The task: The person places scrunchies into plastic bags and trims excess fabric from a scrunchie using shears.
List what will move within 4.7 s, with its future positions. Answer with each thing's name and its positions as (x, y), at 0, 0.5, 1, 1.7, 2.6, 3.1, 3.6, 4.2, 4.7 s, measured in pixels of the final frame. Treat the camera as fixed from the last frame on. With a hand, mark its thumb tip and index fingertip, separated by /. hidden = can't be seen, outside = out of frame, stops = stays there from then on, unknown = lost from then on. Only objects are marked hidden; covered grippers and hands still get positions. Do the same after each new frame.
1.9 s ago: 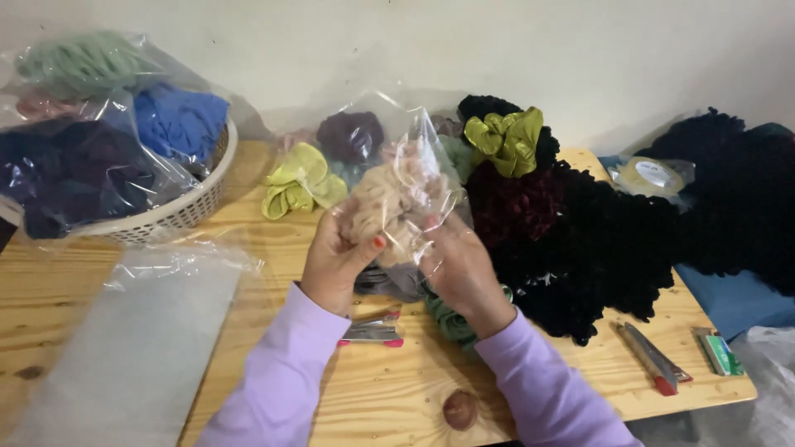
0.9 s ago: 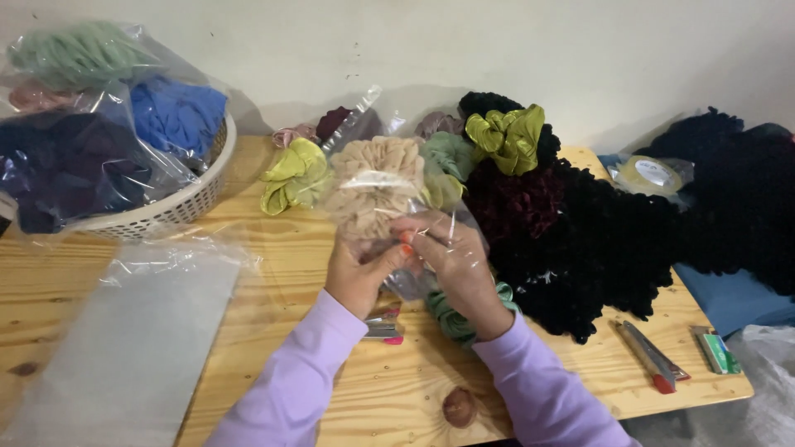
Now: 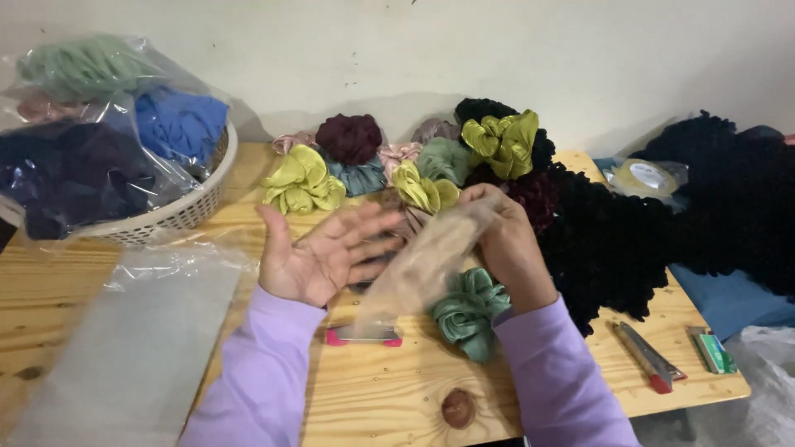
clear plastic bag with beige scrunchie: (426, 261) (406, 299) (394, 264) (388, 271) (396, 271) (391, 278) (390, 280) (383, 284) (379, 279)
left hand: (261, 213)/(381, 206) (390, 276)/(408, 249) (351, 237)/(365, 219) (365, 231)/(370, 226) (347, 211)/(368, 206) (351, 223)/(360, 214) (342, 221)/(349, 206) (328, 222)/(336, 213) (319, 216)/(332, 215)
right hand: (467, 215)/(458, 202) (444, 225)/(441, 200) (435, 213)/(432, 207) (418, 226)/(421, 200) (431, 214)/(429, 216) (434, 215)/(432, 208) (435, 215)/(432, 202) (434, 214)/(429, 200) (444, 215)/(429, 207)

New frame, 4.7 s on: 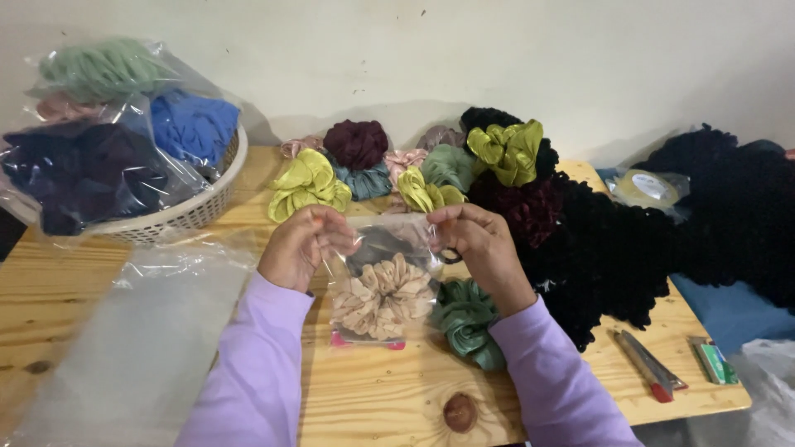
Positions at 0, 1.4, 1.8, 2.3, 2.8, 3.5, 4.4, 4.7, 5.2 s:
left hand: (325, 221)/(337, 220) (361, 244)/(354, 219) (348, 233)/(350, 229) (351, 232)/(352, 222) (341, 236)/(348, 217) (340, 234)/(348, 222) (340, 235)/(354, 232) (341, 240)/(355, 236) (361, 257)/(367, 234)
right hand: (447, 222)/(432, 214) (427, 236)/(429, 224) (416, 243)/(422, 220) (424, 235)/(423, 219) (425, 230)/(422, 217) (429, 229)/(422, 220) (416, 238)/(416, 219) (418, 239)/(416, 219) (415, 243)/(409, 220)

